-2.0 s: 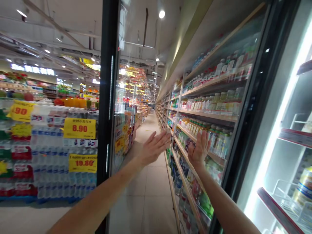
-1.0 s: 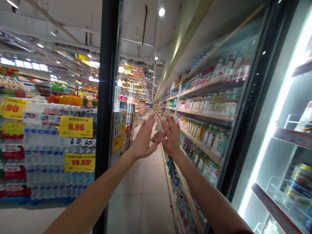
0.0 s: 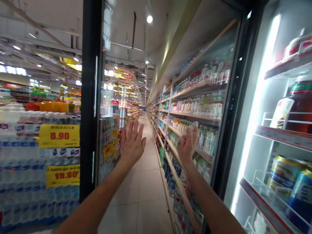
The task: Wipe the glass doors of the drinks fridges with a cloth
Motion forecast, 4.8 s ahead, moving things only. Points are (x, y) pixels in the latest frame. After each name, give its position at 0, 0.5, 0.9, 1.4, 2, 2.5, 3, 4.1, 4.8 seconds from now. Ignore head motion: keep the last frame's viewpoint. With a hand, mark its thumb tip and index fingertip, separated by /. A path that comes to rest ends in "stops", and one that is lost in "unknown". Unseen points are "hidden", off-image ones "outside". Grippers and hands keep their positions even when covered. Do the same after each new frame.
small white cloth: (192, 133) (178, 134) (200, 132) (168, 133) (203, 143) (193, 158) (187, 163) (203, 155) (158, 157)
left hand: (145, 138)/(143, 124) (144, 138)/(143, 125) (145, 138)/(143, 125) (144, 138)/(143, 125) (140, 151)/(140, 138) (132, 165)/(133, 155) stops
right hand: (181, 140)/(184, 130) (181, 142)/(180, 133) (195, 139)/(197, 130) (173, 140)/(169, 131) (193, 147)/(197, 138) (183, 163)/(186, 153) (178, 172)/(179, 163) (194, 158)/(197, 149) (166, 163)/(161, 155)

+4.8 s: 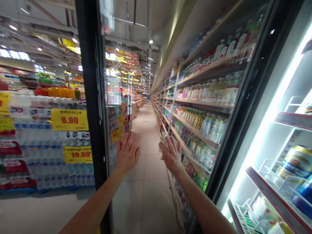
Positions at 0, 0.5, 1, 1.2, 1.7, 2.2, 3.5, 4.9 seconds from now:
small white cloth: (165, 142) (173, 136) (191, 125) (191, 117) (214, 106) (218, 87) (179, 70) (191, 85)
left hand: (138, 148)/(139, 137) (138, 148)/(139, 138) (138, 147)/(139, 137) (138, 149)/(140, 138) (147, 111)/(143, 94) (147, 112)/(143, 95) (143, 91)/(141, 73) (145, 95)/(144, 76)
right hand: (172, 148)/(168, 140) (174, 144)/(172, 135) (187, 133)/(188, 123) (185, 128)/(185, 119) (204, 112)/(208, 102) (210, 98)/(212, 87) (181, 82)/(177, 69) (181, 93)/(185, 78)

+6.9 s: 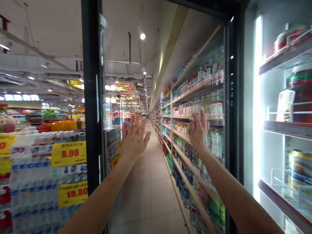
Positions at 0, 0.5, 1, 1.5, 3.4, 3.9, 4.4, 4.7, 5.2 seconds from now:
small white cloth: (196, 119) (193, 119) (162, 132) (170, 125) (133, 100) (174, 137) (152, 131) (151, 140) (138, 128)
left hand: (148, 133)/(146, 119) (148, 134)/(145, 120) (148, 134)/(145, 120) (148, 133)/(145, 120) (146, 114)/(149, 104) (170, 139)/(176, 134) (150, 138)/(157, 131) (152, 147)/(154, 137) (143, 135)/(146, 124)
right hand: (188, 126)/(187, 117) (186, 125)/(185, 116) (169, 135)/(164, 129) (177, 128)/(171, 120) (181, 126)/(185, 114) (183, 127)/(185, 115) (181, 127)/(183, 115) stops

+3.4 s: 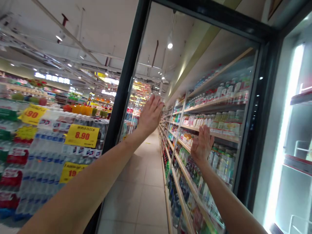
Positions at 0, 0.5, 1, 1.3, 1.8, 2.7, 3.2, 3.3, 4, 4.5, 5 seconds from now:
small white cloth: (157, 103) (186, 147) (166, 135) (163, 144) (154, 129) (139, 132) (162, 172) (158, 153) (160, 170) (182, 140) (166, 118)
left hand: (165, 118)/(170, 110) (182, 148)/(189, 145) (163, 142)/(171, 136) (163, 151)/(167, 141) (157, 137)/(163, 128) (146, 144)/(151, 136) (158, 173)/(166, 172) (155, 162)/(163, 159) (153, 171)/(162, 170) (182, 153)/(189, 148) (171, 131)/(175, 123)
right hand: (196, 139)/(202, 127) (197, 139)/(202, 128) (195, 139)/(199, 128) (195, 139)/(199, 128) (195, 139)/(198, 128) (195, 139)/(198, 128) (195, 139)/(198, 129) (195, 139)/(198, 129) (194, 143)/(199, 131) (204, 146)/(208, 133) (204, 145)/(207, 133)

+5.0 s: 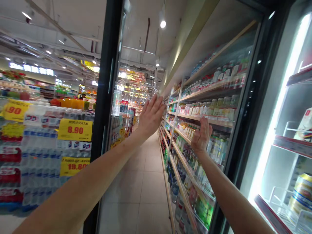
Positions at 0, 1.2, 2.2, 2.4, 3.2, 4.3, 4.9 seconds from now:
small white cloth: (158, 105) (160, 137) (160, 101) (179, 126) (167, 126) (180, 111) (213, 126)
left hand: (163, 119)/(168, 110) (152, 138)/(162, 133) (167, 119)/(172, 110) (174, 129)/(182, 124) (164, 136)/(168, 119) (160, 130)/(160, 115) (160, 138)/(162, 124)
right hand: (197, 131)/(201, 119) (196, 131)/(196, 121) (197, 130)/(196, 121) (197, 131)/(196, 121) (166, 127)/(170, 114) (186, 112)/(185, 100) (206, 130)/(211, 120)

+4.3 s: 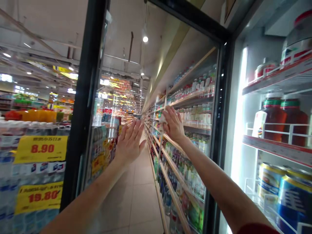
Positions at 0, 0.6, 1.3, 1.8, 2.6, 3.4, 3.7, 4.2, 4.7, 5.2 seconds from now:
small white cloth: (165, 119) (194, 131) (173, 147) (187, 154) (174, 163) (163, 171) (150, 173) (181, 161) (183, 160) (167, 160)
left hand: (146, 139)/(145, 124) (147, 147)/(147, 134) (146, 150)/(146, 137) (146, 164)/(146, 151) (139, 168)/(139, 155) (131, 176)/(130, 164) stops
right hand: (170, 120)/(168, 109) (189, 135)/(192, 126) (174, 155)/(174, 144) (184, 160)/(185, 149) (173, 171)/(172, 161) (163, 177)/(161, 166) (156, 176)/(152, 166) (177, 165)/(179, 155) (179, 166)/(182, 155) (172, 165)/(170, 155)

